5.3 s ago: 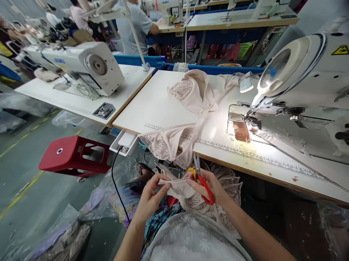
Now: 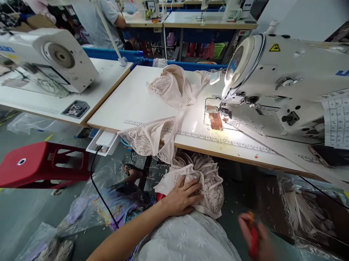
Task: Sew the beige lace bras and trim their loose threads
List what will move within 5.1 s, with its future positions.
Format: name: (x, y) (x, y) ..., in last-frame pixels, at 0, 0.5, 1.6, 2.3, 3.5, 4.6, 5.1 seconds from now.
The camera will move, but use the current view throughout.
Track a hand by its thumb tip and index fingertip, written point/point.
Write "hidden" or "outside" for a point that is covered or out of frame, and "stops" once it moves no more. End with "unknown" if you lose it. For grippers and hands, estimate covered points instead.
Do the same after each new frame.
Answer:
red and yellow handled scissors: (253, 232) (223, 198) (145, 158) (192, 190) (167, 177) (169, 180) (173, 177)
beige lace bra: (195, 186) (193, 179) stops
beige lace bra: (152, 138) (153, 139) (135, 186) (157, 181) (145, 187) (147, 190) (145, 187)
beige lace bra: (172, 87) (172, 87) (181, 99) (166, 121) stops
left hand: (193, 208)/(202, 196) (172, 166)/(168, 159) (116, 180)/(125, 185) (154, 180)/(153, 190) (150, 176)/(151, 176) (153, 176)/(149, 188) (147, 174)/(147, 185)
right hand: (232, 217)/(228, 217) (211, 189)/(213, 190) (147, 162)/(155, 161) (178, 190)/(184, 192) (160, 180)/(162, 180) (159, 181)/(165, 183) (160, 185)/(166, 183)

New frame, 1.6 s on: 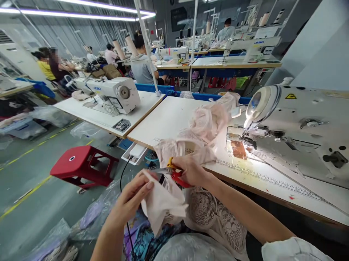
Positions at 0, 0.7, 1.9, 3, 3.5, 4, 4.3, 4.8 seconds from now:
red and yellow handled scissors: (172, 172) (211, 217) (187, 196) (188, 200) (193, 197) (196, 198) (197, 199) (192, 199)
beige lace bra: (169, 190) (186, 199) (178, 204) (179, 208) (178, 206) (181, 202) (181, 202) (178, 201)
beige lace bra: (206, 127) (190, 142) stops
left hand: (152, 184)/(156, 191) (175, 195)/(172, 207) (173, 190)/(172, 191) (174, 192)/(169, 203) (171, 187)/(168, 198) (169, 194)/(172, 200) (169, 193)/(171, 199) (166, 193)/(167, 185)
right hand: (173, 176)/(180, 175) (196, 214)/(202, 218) (180, 197)/(182, 198) (179, 199)/(184, 202) (181, 202)/(185, 203) (185, 195)/(187, 196) (186, 193)/(190, 197) (186, 196)/(186, 194)

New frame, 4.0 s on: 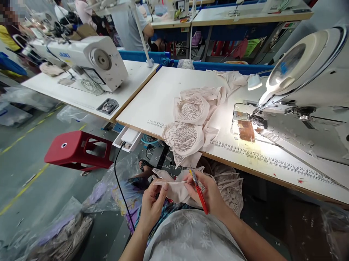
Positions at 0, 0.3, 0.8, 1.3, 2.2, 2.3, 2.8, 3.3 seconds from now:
red and yellow handled scissors: (197, 187) (198, 188) (193, 189) (190, 184) (194, 179) (194, 179) (194, 179) (190, 177)
beige lace bra: (180, 190) (180, 190) (177, 189) (185, 189) (190, 195) stops
left hand: (167, 184)/(171, 189) (166, 184)/(169, 188) (163, 185)/(164, 175) (170, 180)/(173, 183) (168, 178)/(173, 180) (169, 178)/(174, 180) (166, 175)/(169, 180) (170, 173)/(169, 176)
right hand: (184, 185)/(187, 185) (185, 183)/(190, 186) (186, 185)/(186, 183) (184, 181)/(183, 177) (181, 177)/(183, 178) (181, 179)/(182, 178) (177, 177)/(184, 176) (178, 178)/(182, 171)

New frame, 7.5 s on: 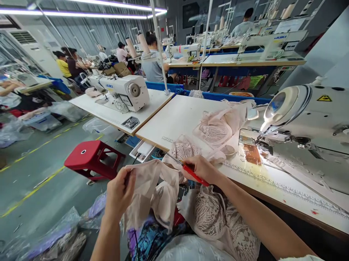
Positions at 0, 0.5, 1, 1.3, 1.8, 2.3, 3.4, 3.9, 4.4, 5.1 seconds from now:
red and yellow handled scissors: (187, 168) (179, 165) (188, 197) (194, 216) (196, 201) (191, 196) (208, 197) (208, 205) (210, 204) (185, 199)
beige lace bra: (166, 178) (182, 183) (181, 189) (182, 190) (182, 190) (183, 190) (188, 189) (189, 189) (189, 188) (186, 181)
left hand: (138, 173)/(138, 175) (176, 178)/(181, 182) (176, 197)/(173, 204) (176, 201)/(175, 207) (180, 199)/(181, 205) (181, 199)/(179, 207) (173, 202)/(176, 201) (175, 197)/(177, 200) (177, 194)/(179, 198) (176, 199)/(184, 196)
right hand: (183, 174)/(189, 174) (174, 173)/(180, 176) unknown

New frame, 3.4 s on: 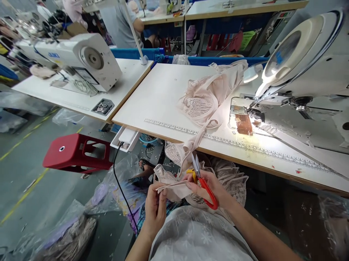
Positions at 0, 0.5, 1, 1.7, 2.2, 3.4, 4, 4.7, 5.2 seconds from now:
red and yellow handled scissors: (200, 179) (200, 188) (202, 186) (174, 187) (195, 183) hidden (193, 167) (187, 163) (187, 155)
beige lace bra: (178, 174) (179, 174) (179, 173) (175, 167) (176, 170) (178, 172) (178, 171) (177, 172) (175, 172)
left hand: (163, 190)/(166, 188) (165, 185)/(168, 186) (166, 183)/(170, 184) (166, 187)/(174, 183) (167, 176)/(172, 176) (167, 165)/(171, 169) (169, 163)/(167, 171) (174, 166)/(170, 174) (172, 169)/(173, 173)
right hand: (186, 187)/(190, 187) (192, 185)/(196, 188) (190, 184)/(195, 183) (179, 181)/(176, 183) (182, 183)/(181, 175) unknown

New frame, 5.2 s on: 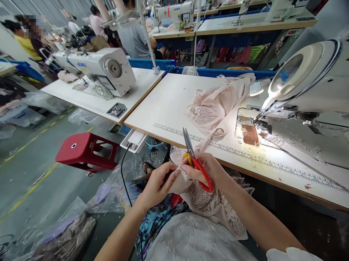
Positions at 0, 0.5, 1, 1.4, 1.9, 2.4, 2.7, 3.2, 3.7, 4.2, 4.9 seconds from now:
red and yellow handled scissors: (194, 159) (191, 160) (208, 159) (208, 161) (210, 162) (209, 174) (208, 178) (210, 180) (206, 178) (191, 176) (204, 169)
beige lace bra: (181, 174) (178, 176) (180, 170) (175, 169) (176, 170) (175, 172) (176, 174) (179, 173) (179, 171) (181, 170) (185, 166)
left hand: (179, 171)/(179, 176) (180, 173)/(177, 181) (172, 172)/(172, 175) (168, 172)/(167, 173) (168, 174)/(168, 176) (163, 171)/(165, 175) (164, 177)/(167, 178) (167, 178)/(171, 177) (165, 174)/(165, 166) (179, 175)/(184, 177) (180, 162)/(180, 169)
right hand: (181, 167)/(183, 170) (178, 173)/(183, 173) (191, 164)/(192, 166) (191, 164)/(193, 167) (194, 166)/(197, 167) (192, 172)/(194, 174) (190, 182)/(188, 174) (191, 177)/(192, 173) (195, 177)/(193, 171) (188, 175)/(189, 171) (188, 166)/(193, 168)

